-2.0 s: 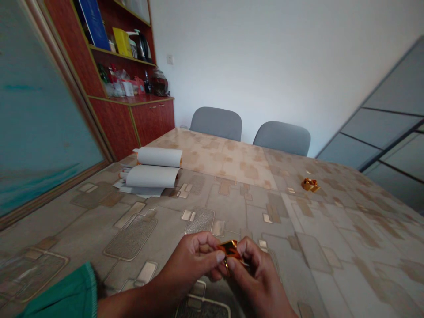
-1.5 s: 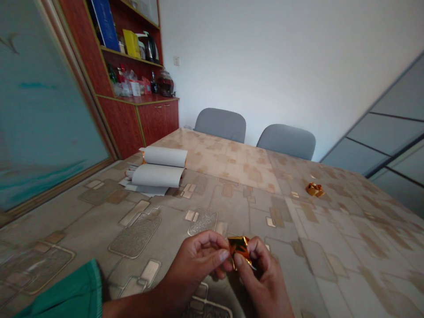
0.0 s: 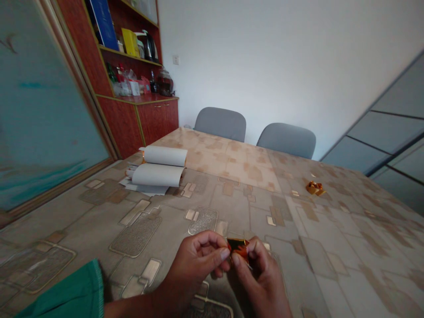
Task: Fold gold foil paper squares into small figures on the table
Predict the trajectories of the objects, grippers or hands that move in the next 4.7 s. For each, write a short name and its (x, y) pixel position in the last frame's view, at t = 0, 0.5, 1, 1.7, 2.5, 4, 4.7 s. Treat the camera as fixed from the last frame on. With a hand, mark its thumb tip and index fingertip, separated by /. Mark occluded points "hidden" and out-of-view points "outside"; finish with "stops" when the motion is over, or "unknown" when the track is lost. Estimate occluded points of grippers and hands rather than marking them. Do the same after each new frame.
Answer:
small folded gold foil ingot: (238, 250) (238, 259) (239, 278) (235, 287) (236, 279) (228, 276) (231, 274)
left hand: (236, 251)/(225, 255) (233, 253)/(225, 256) (234, 269)/(225, 267) (236, 275)/(225, 275) (229, 263)/(225, 263) (237, 261)/(223, 265) (236, 272)/(225, 263)

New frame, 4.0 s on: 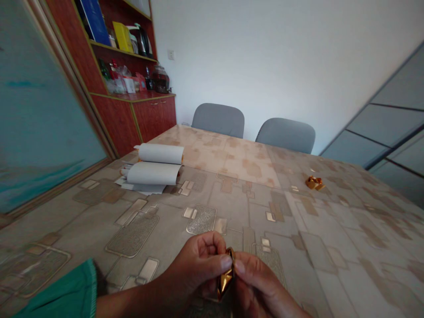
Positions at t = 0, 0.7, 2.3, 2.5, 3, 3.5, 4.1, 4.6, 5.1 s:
small folded gold foil ingot: (227, 274) (229, 272) (229, 279) (230, 279) (228, 270) (230, 263) (235, 255) (235, 267) (230, 266)
left hand: (235, 260)/(222, 263) (234, 270)/(224, 261) (229, 259)/(228, 256) (229, 262)/(228, 255) (233, 271)/(225, 254) (226, 250)/(229, 245) (232, 261)/(239, 262) (229, 272)/(243, 289) (226, 251)/(233, 246)
right hand: (239, 258)/(234, 290) (241, 253)/(240, 296) (237, 264)/(219, 279) (239, 262)/(226, 280) (236, 259)/(242, 299) (241, 256)/(237, 275) (237, 273)/(230, 265) (262, 259)/(237, 291) (239, 267)/(227, 280)

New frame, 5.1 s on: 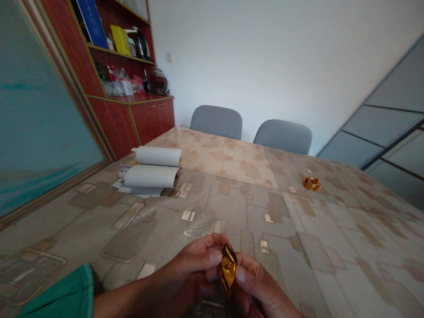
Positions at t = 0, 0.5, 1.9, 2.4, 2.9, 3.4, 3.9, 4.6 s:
small folded gold foil ingot: (228, 269) (220, 278) (222, 273) (222, 278) (222, 277) (222, 275) (227, 251) (231, 250)
left hand: (224, 254)/(231, 248) (226, 272)/(222, 253) (230, 267)/(227, 254) (226, 273)/(228, 257) (230, 266)/(228, 257) (226, 267)/(232, 254) (228, 263)/(231, 244) (229, 262)/(226, 243)
right hand: (237, 270)/(225, 283) (235, 284)/(220, 283) (235, 263)/(222, 286) (235, 270)/(234, 299) (233, 269)/(225, 290) (240, 266)/(228, 284) (242, 247)/(230, 252) (229, 252)/(225, 246)

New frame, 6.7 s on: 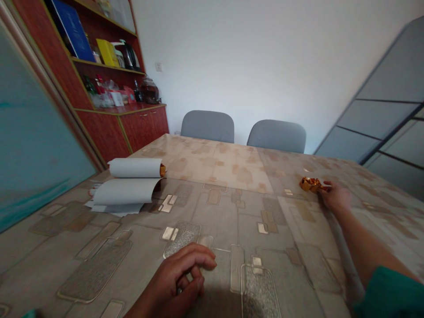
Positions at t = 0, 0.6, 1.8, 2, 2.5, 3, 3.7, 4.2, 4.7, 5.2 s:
gold foil paper square: hidden hidden (143, 179) (157, 186) (207, 282) (185, 225) (162, 209) (148, 198) (205, 262) (217, 259)
left hand: (204, 276)/(215, 274) (188, 245)/(197, 252) (127, 193)/(138, 191) (134, 212)/(146, 209) outside (166, 246)/(164, 260) unknown

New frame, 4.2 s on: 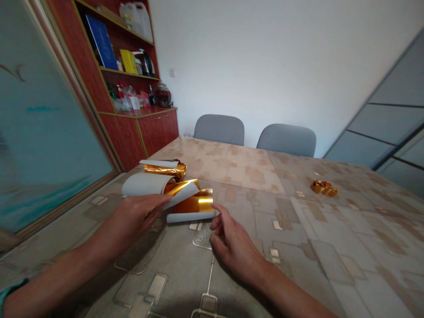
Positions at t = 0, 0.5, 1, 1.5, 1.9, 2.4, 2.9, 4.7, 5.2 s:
gold foil paper square: (180, 192) (233, 246) (243, 244) (245, 278) (246, 266) (241, 261) stops
left hand: (167, 205)/(175, 203) (201, 242)/(215, 243) (228, 261)/(216, 203) (221, 283)/(228, 287) (213, 270)/(219, 270) (221, 258)/(229, 255) (229, 291)/(255, 273) (228, 313)/(254, 280) outside/(240, 277)
right hand: (215, 239)/(207, 214) (248, 206)/(235, 210) (263, 235)/(265, 239) (282, 316)/(268, 312) (269, 267)/(270, 280) (258, 257)/(264, 263) (261, 252)/(266, 262) unknown

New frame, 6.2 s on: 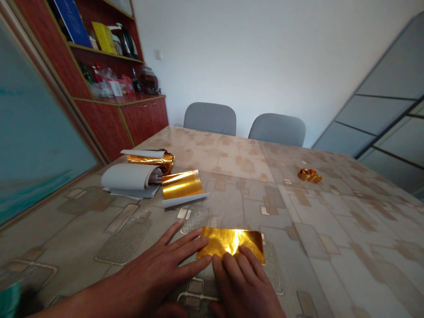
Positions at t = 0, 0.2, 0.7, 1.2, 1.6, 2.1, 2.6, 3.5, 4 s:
gold foil paper square: (231, 245) (232, 244) (233, 245) (233, 241) (233, 239) (231, 235) (228, 237) (228, 237) (232, 235)
left hand: (182, 305)/(216, 259) (182, 296)/(214, 259) (199, 268)/(220, 256) (203, 258)/(209, 255) (207, 242)/(208, 251) (207, 250)/(206, 252) (204, 238)/(200, 243) (209, 237)/(215, 239) (208, 260)/(215, 263)
right hand: (203, 293)/(211, 261) (226, 280)/(226, 263) (264, 262)/(262, 275) (219, 255)/(218, 260) (223, 251)/(222, 266) (224, 249)/(224, 263) (229, 245)/(229, 258) (226, 241)/(228, 251) (222, 246)/(224, 252)

